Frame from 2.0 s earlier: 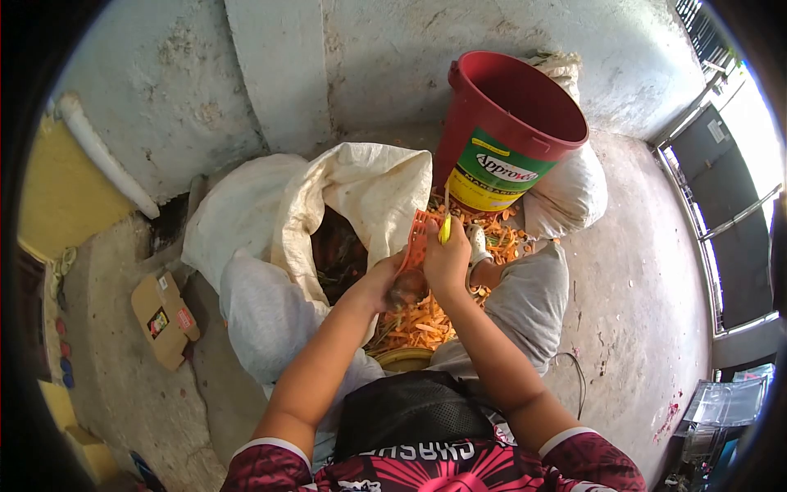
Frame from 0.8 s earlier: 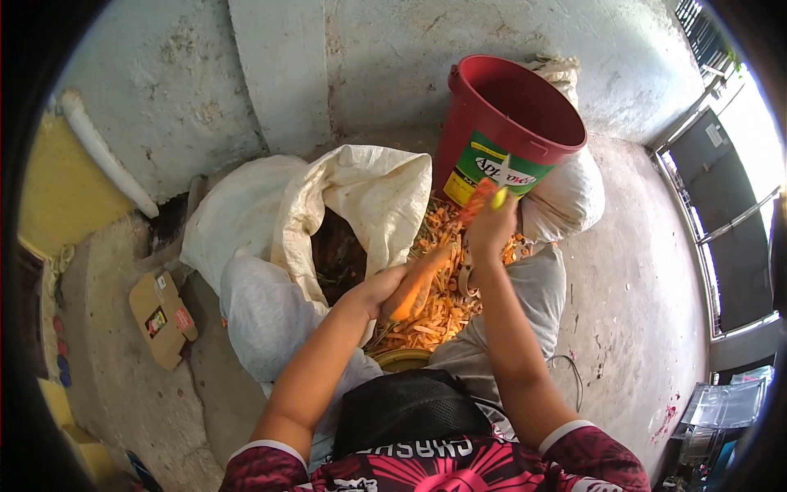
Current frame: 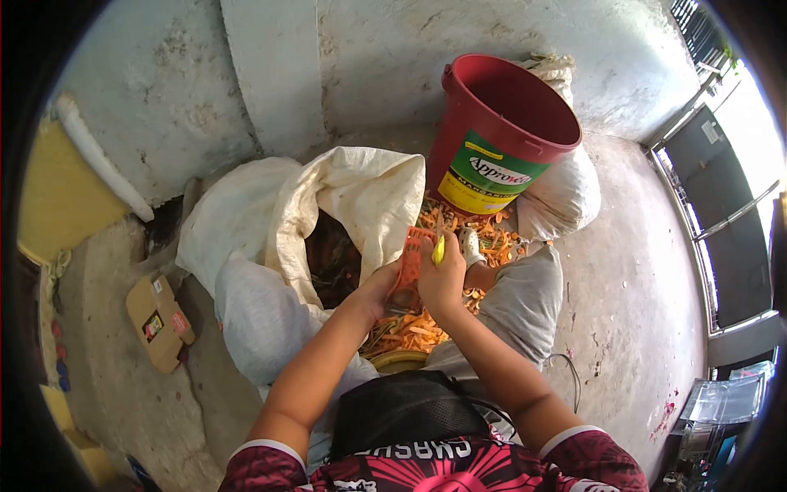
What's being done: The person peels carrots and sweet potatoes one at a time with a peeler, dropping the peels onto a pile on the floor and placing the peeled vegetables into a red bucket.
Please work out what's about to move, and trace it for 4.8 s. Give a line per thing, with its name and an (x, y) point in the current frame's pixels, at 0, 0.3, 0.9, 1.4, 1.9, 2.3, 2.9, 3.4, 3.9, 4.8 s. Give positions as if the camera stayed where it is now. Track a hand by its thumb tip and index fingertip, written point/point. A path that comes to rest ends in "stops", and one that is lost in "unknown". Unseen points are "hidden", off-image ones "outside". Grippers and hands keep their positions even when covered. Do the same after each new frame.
orange plastic peeler: (412, 261) (419, 256) (416, 249) (483, 208) (413, 257) (487, 208) (451, 230) (415, 257) (482, 210) (484, 205)
yellow-handled knife: (439, 245) (445, 236) (445, 237) (510, 195) (438, 240) (514, 198) (479, 218) (445, 249) (506, 206) (512, 196)
right hand: (425, 240)/(434, 231) (437, 236)/(447, 226) (430, 228)/(434, 225) (498, 194)/(502, 196) (428, 236)/(438, 227) (502, 195)/(506, 198) (466, 215)/(473, 212) (433, 238)/(436, 234) (496, 200)/(499, 201) (500, 192)/(503, 194)

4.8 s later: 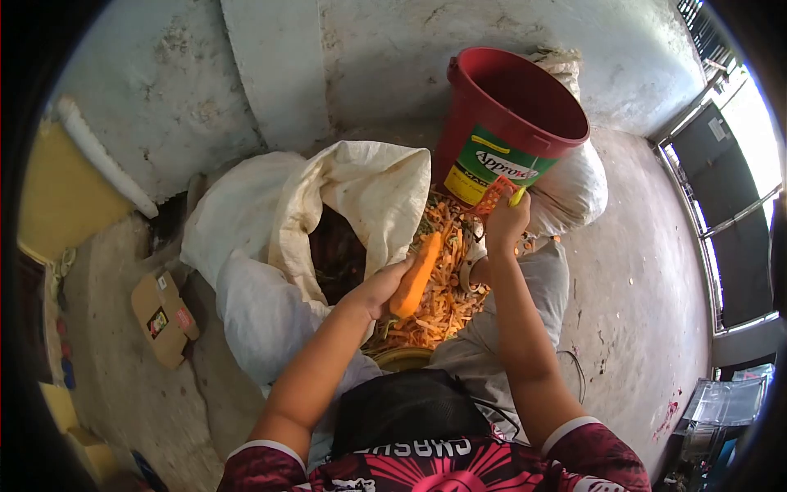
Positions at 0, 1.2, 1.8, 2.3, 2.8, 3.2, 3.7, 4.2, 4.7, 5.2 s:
short thick carrot: (417, 276) (418, 257) (415, 253) (412, 252) (414, 250) (416, 251) (411, 254) (414, 251) (420, 259) (402, 251)
orange plastic peeler: (491, 200) (459, 272) (434, 295) (430, 295) (428, 295) (423, 300) (418, 302) (409, 315) (433, 287) (424, 298)
yellow-handled knife: (519, 192) (475, 246) (439, 266) (437, 267) (436, 268) (433, 271) (429, 275) (417, 289) (456, 249) (432, 269)
left hand: (412, 256)/(429, 272) (424, 271)/(415, 255) (415, 266)/(405, 248) (403, 260)/(399, 248) (404, 259)/(402, 246) (402, 260)/(404, 247) (405, 265)/(404, 251) (436, 259)/(427, 252) (412, 267)/(413, 251) (404, 266)/(391, 253)
right hand: (507, 188)/(510, 190) (464, 252)/(465, 247) (433, 274)/(439, 267) (433, 275)/(440, 271) (434, 279)/(436, 277) (425, 282)/(428, 282) (419, 287)/(420, 287) (404, 301)/(399, 306) (434, 257)/(427, 254) (424, 274)/(427, 276)

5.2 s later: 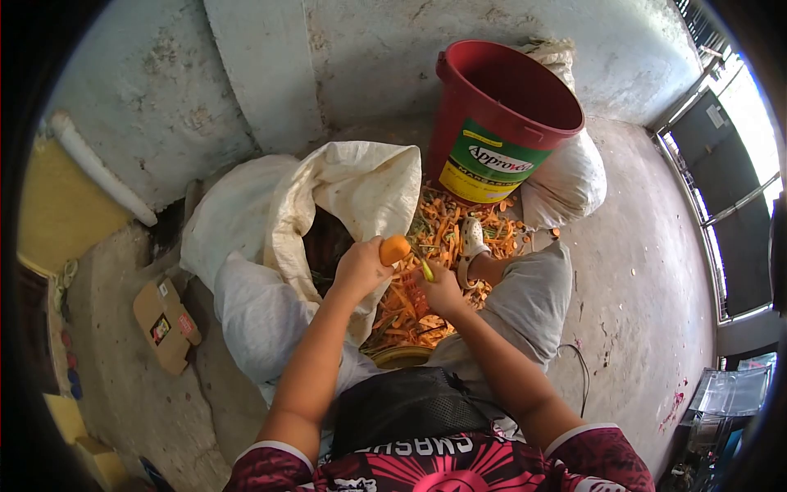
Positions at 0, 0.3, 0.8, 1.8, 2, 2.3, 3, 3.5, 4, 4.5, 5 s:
short thick carrot: (392, 251) (398, 258) (404, 259) (437, 228) hidden hidden hidden hidden hidden hidden hidden
long tapered carrot: hidden hidden hidden hidden hidden hidden hidden hidden (348, 240) (337, 196) (336, 202)
orange plastic peeler: (417, 296) (414, 300) (416, 302) (471, 238) (518, 137) (488, 139) (428, 146) (425, 141) (434, 149) (463, 217) (459, 265)
yellow-handled knife: (424, 267) (421, 271) (426, 269) (481, 197) (534, 119) (511, 118) (464, 119) (435, 121) (445, 130) (487, 192) (481, 241)
left hand: (395, 266)/(381, 253) (399, 276)/(391, 260) (403, 273)/(402, 256) (381, 284)/(371, 268) (373, 280)/(361, 276) (371, 271)/(359, 272) (318, 215)/(314, 210) (319, 213)/(312, 205) (351, 240)/(347, 246) (317, 228)/(323, 190) (295, 215)/(316, 209)
right hand: (416, 272)/(419, 274) (414, 277)/(420, 275) (416, 277)/(418, 281) (463, 216)/(458, 222) (522, 115)/(509, 121) (498, 91)/(497, 78) (420, 126)/(422, 131) (418, 125)/(423, 131) (431, 135)/(440, 141) (470, 193)/(468, 201) (461, 242)/(459, 243)

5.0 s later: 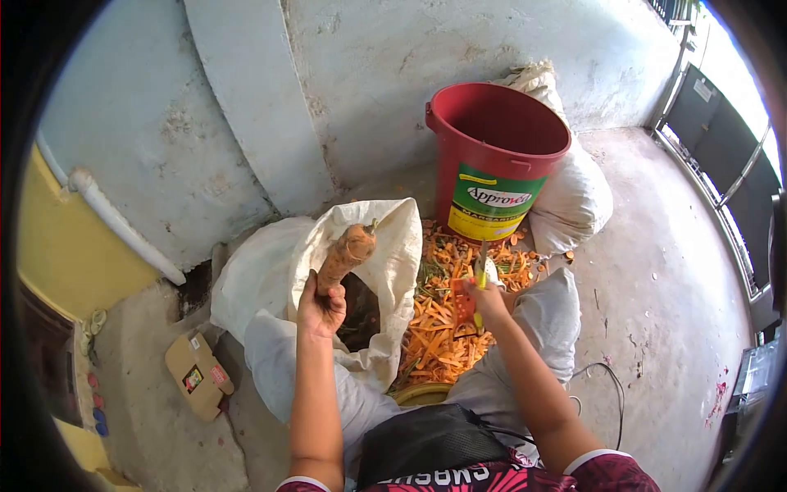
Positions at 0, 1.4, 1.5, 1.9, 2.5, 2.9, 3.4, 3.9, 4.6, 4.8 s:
long tapered carrot: (343, 258) (414, 313) (412, 313) (412, 312) (428, 324) (410, 303) (411, 319) (420, 318) (413, 317) (427, 316)
orange plastic peeler: (464, 301) (442, 291) (444, 290) (421, 291) (452, 254) (449, 247) (412, 288) (445, 254) (419, 277) (476, 216)
yellow-handled knife: (481, 277) (475, 275) (473, 274) (450, 265) (475, 231) (477, 230) (438, 269) (469, 237) (439, 259) (495, 201)
left hand: (310, 271)/(327, 265) (411, 295)/(428, 304) (407, 296)/(424, 303) (406, 299)/(425, 305) (422, 313)/(438, 323) (404, 294)/(421, 301) (407, 293)/(423, 297) (416, 300)/(431, 308) (410, 301)/(427, 309) (413, 304)/(431, 317)
right hand: (462, 280)/(461, 282) (453, 277)/(447, 277) (454, 274)/(449, 273) (430, 271)/(430, 274) (462, 235)/(470, 237) (457, 231)/(459, 232) (421, 266)/(426, 266) (454, 237)/(462, 236) (427, 260)/(439, 251) (485, 204)/(494, 202)

